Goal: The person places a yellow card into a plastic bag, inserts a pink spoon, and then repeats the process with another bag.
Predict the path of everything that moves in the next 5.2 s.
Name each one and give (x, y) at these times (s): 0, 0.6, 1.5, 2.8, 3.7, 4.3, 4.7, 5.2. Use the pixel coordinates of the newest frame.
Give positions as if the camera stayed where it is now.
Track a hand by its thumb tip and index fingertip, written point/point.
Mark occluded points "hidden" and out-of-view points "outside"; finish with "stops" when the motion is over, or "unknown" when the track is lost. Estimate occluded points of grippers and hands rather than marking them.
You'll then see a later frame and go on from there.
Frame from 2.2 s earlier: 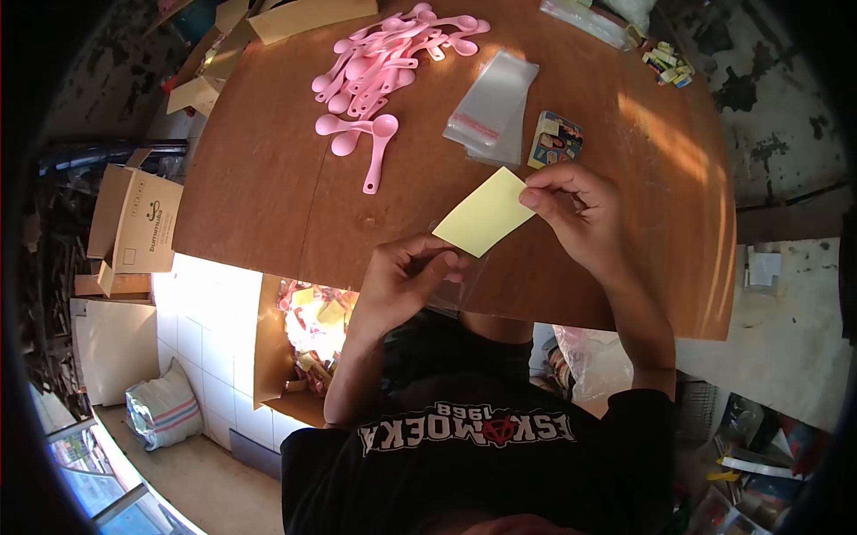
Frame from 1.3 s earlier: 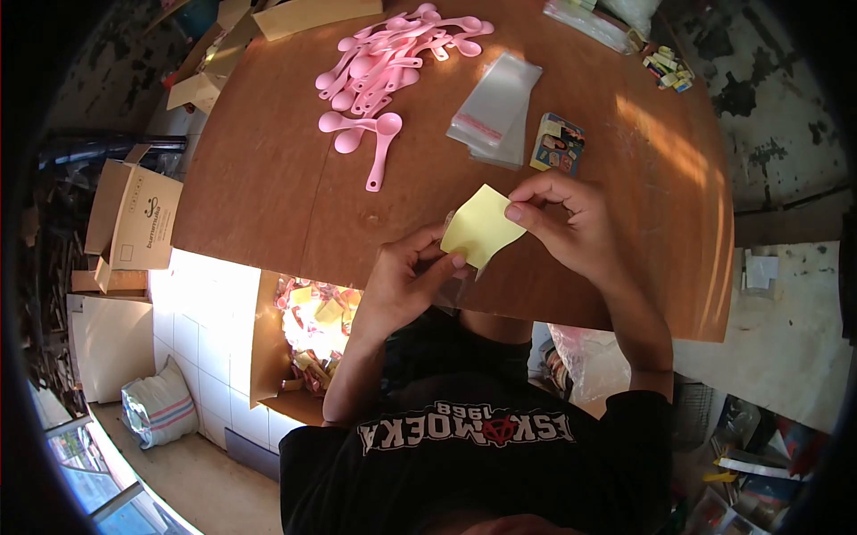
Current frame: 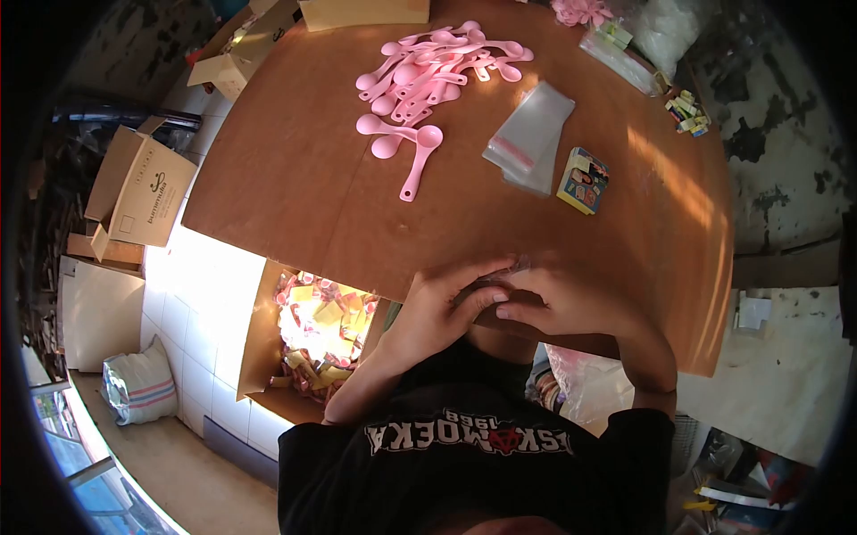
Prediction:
yellow card: (456, 309) (419, 313) (487, 326) (520, 325) (500, 356) (483, 381) (543, 339) (536, 316)
clear plastic bag: (498, 278) (428, 272) (510, 290) (526, 299) (533, 380) (494, 350) (559, 307) (580, 254)
pink plastic spoon: (501, 67) (500, 64) (649, 249) (554, 285) (541, 375) (498, 351) (561, 314) (583, 254)
left hand: (504, 295)/(506, 258) (431, 287)/(423, 253) (519, 304)/(529, 269) (534, 313)/(547, 274) (520, 352)/(542, 348) (485, 325)/(496, 299) (547, 295)/(552, 264) (547, 282)/(549, 198)
right hand: (502, 308)/(492, 290) (493, 65)/(493, 59) (641, 260)/(651, 231) (568, 278)/(563, 263) (574, 345)/(586, 348) (696, 246)/(700, 242) (581, 325)/(585, 285) (598, 255)/(601, 241)

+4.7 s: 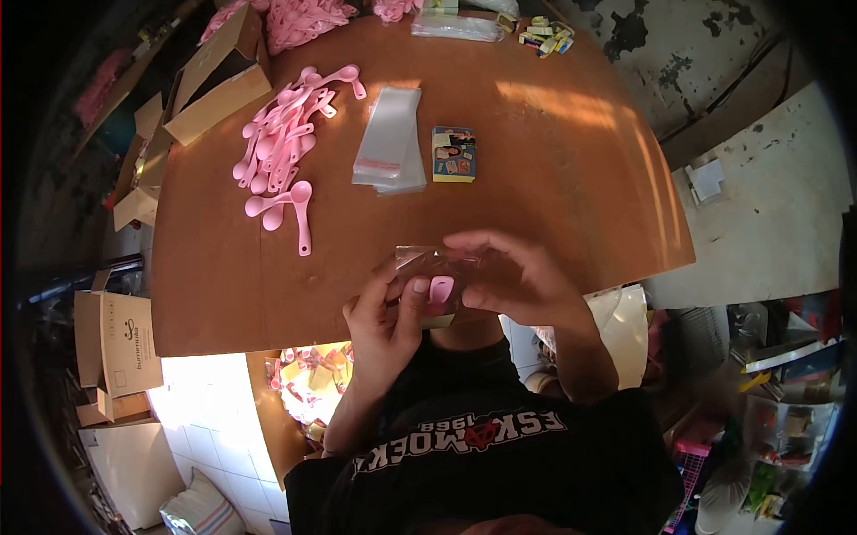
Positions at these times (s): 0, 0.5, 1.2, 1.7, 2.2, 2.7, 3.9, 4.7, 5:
yellow card: (437, 320) (426, 302) (415, 281) (402, 282) (399, 288) (396, 293) (366, 357) hidden hidden
clear plastic bag: (437, 285) (395, 234) (406, 256) (397, 250) (396, 272) (394, 279) (368, 344) hidden hidden
pink plastic spoon: (439, 290) (396, 233) (408, 257) (396, 251) (394, 254) (392, 262) (365, 332) hidden hidden
left hand: (418, 279)/(410, 250) (418, 267)/(372, 198) (389, 257)/(384, 232) (373, 245)/(377, 233) (366, 251)/(369, 236) (359, 266)/(373, 257) (356, 348)/(346, 329) (350, 377)/(350, 360) (381, 371)/(387, 350)
right hand: (460, 291)/(450, 253) (413, 225)/(408, 212) (414, 237)/(407, 231) (414, 232)/(405, 227) (420, 234)/(412, 225) (429, 249)/(410, 249) (419, 279)/(407, 261) (387, 148)/(387, 150) (390, 139)/(382, 137)

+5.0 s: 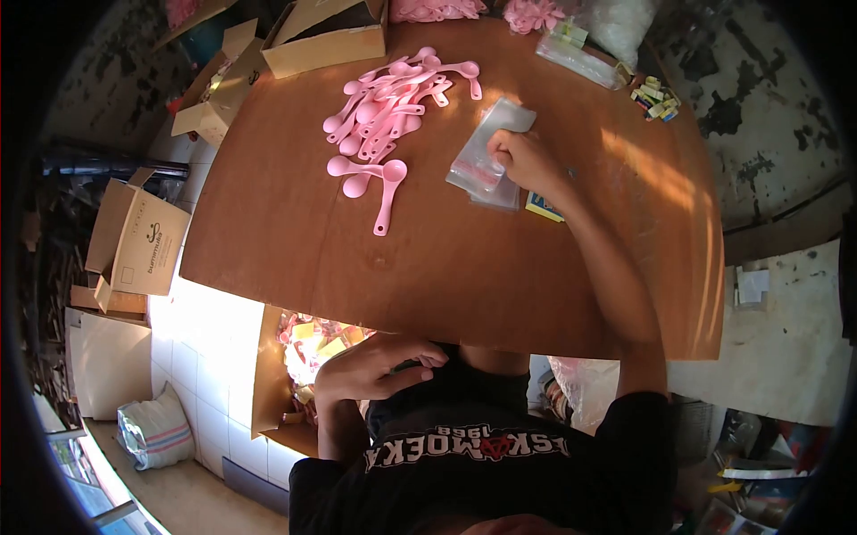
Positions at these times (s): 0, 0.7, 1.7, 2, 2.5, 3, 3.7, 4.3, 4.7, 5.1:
yellow card: (544, 205) (544, 205) (551, 188) (556, 195) (494, 237) (482, 289) (436, 310) (424, 315) (433, 308) (448, 323)
clear plastic bag: (487, 150) (493, 144) (438, 261) (438, 262) (442, 270) (472, 286) (433, 276) (416, 282) (428, 274) (448, 295)
pink plastic spoon: (474, 83) (474, 83) (474, 83) (474, 83) (474, 83) (474, 83) (474, 83) (486, 61) (473, 141) (489, 286)
left hand: (429, 378)/(442, 360) (491, 225)/(493, 188) (423, 246)/(419, 233) (427, 244)/(421, 225) (456, 268)/(457, 238) (482, 283)/(485, 256) (439, 287)/(429, 255) (424, 290)/(415, 258) (438, 282)/(429, 245) (460, 307)/(454, 259)
right hand: (501, 153)/(493, 147) (502, 150)/(496, 148) (560, 218)/(559, 210) (584, 213)/(584, 204) (534, 225)/(531, 213) (503, 293)/(493, 276) (474, 107)/(479, 109) (495, 72)/(504, 74) (510, 101)/(498, 92) (492, 243)/(484, 249)

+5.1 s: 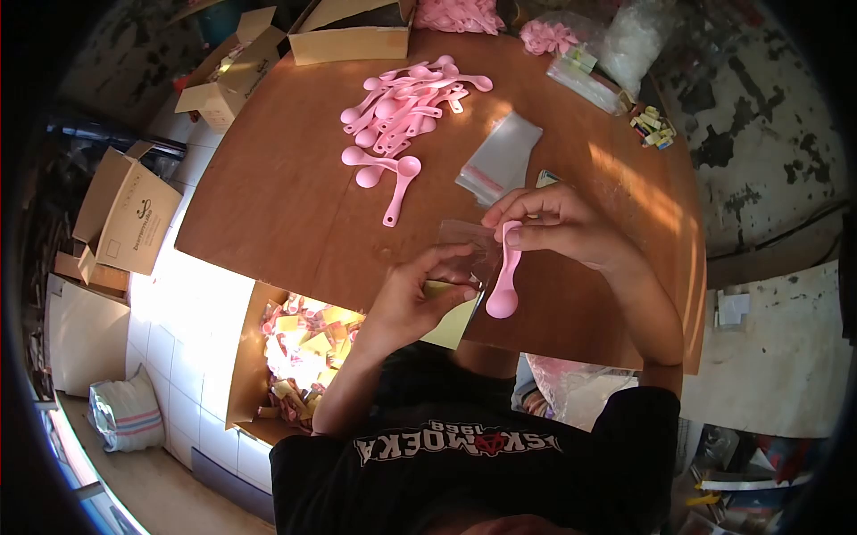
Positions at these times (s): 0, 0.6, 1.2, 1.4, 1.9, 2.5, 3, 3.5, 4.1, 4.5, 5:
yellow card: (450, 314) (452, 321) (478, 330) (512, 285) (494, 338) (500, 323) (506, 310) (515, 285) (510, 293) (506, 298) (504, 311)
clear plastic bag: (458, 284) (466, 289) (484, 295) (525, 268) (503, 304) (518, 310) (520, 285) (524, 268) (513, 252) (512, 270) (510, 290)
pink plastic spoon: (508, 270) (538, 224) (494, 292) (536, 269) (520, 282) (516, 286) (512, 288) (491, 267) (512, 257) (494, 266) (497, 273)
left hand: (469, 295)/(467, 249) (474, 300)/(467, 248) (502, 315)/(493, 254) (507, 315)/(497, 248) (509, 279)/(513, 248) (504, 302)/(518, 282) (491, 276)/(483, 238) (515, 252)/(516, 244) (526, 283)/(522, 220) (503, 277)/(500, 244) (487, 263)/(496, 251)
right hand: (511, 233)/(502, 239) (579, 188)/(564, 175) (515, 263)/(523, 252) (568, 262)/(574, 253) (534, 277)/(531, 262) (546, 286)/(552, 282) (737, 225)/(735, 227) (595, 252)/(592, 213) (535, 241)/(535, 235) (548, 283)/(554, 239) (536, 270)/(534, 259)

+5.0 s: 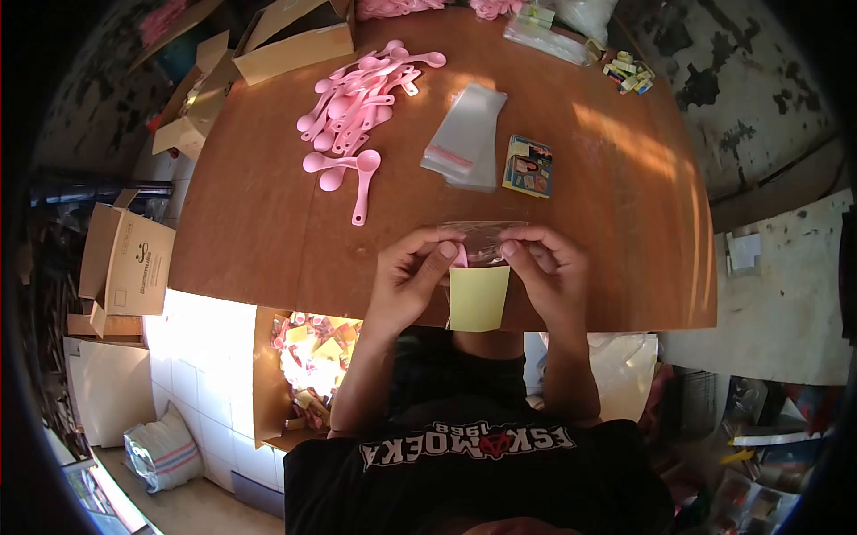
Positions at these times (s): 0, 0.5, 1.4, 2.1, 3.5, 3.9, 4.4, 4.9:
yellow card: (478, 297) (476, 311) (375, 371) hidden hidden hidden hidden hidden
clear plastic bag: (481, 273) (477, 296) (379, 367) hidden hidden hidden hidden hidden
yellow card: (529, 166) (529, 166) (529, 166) (529, 166) (523, 164) (525, 164) (481, 212) (447, 272)
clear plastic bag: (463, 132) (463, 132) (463, 132) (458, 134) (436, 248) (432, 244) (433, 254) (449, 263)
left hand: (449, 249)/(459, 233) (445, 257)/(457, 245) (375, 375)/(374, 354) (409, 364)/(416, 342) (424, 245)/(422, 228) (422, 239)/(417, 218) (454, 251)/(453, 217) (459, 253)/(460, 220)
right hand: (506, 247)/(503, 234) (512, 255)/(502, 249) (535, 309)/(532, 292) (463, 142)/(460, 142) (533, 191)/(535, 181) (554, 169)/(561, 170) (546, 182)/(545, 176) (477, 261)/(471, 247)

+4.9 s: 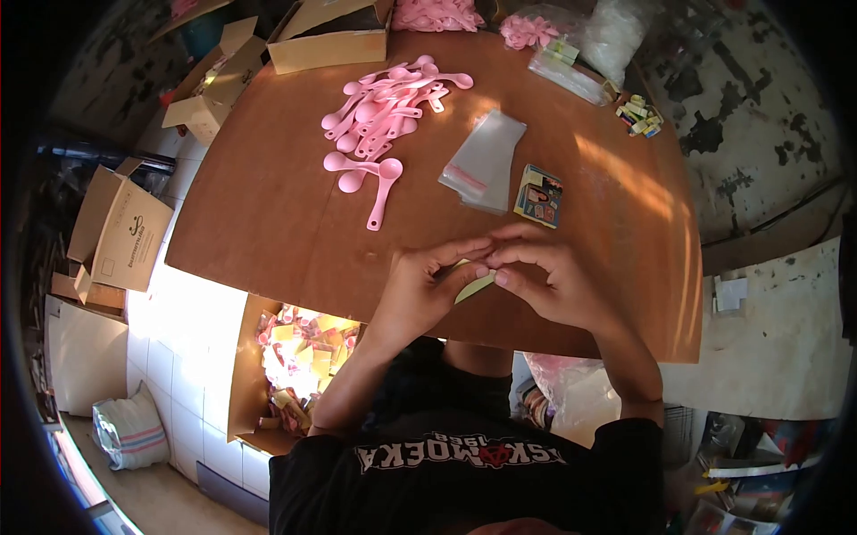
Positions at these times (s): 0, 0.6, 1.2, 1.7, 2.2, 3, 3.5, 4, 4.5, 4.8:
yellow card: (474, 282) (381, 306) (384, 295) (438, 288) (473, 291) (500, 275) (490, 307) (514, 323) (495, 273) (523, 280)
clear plastic bag: (469, 276) (377, 274) (376, 262) (440, 260) (484, 256) (503, 235) (498, 285) (538, 297) (515, 251) (525, 260)
pink plastic spoon: (383, 191) (383, 191) (467, 175) (457, 214) (486, 249) (478, 229) (479, 293) (510, 305) (488, 259) (502, 259)
left hand: (478, 268)/(482, 237) (388, 279)/(376, 255) (392, 267)/(379, 244) (453, 266)/(441, 228) (486, 276)/(477, 234) (489, 246)/(482, 203) (499, 284)/(510, 262) (499, 296)/(517, 272) (483, 243)/(493, 231) (509, 265)/(505, 223)
right hand: (497, 277)/(491, 263) (395, 213)/(385, 192) (455, 187)/(456, 180) (453, 224)/(445, 212) (494, 235)/(488, 225) (521, 250)/(515, 225) (522, 274)/(523, 251) (631, 255)/(623, 258) (587, 225)/(595, 197) (527, 266)/(536, 239)

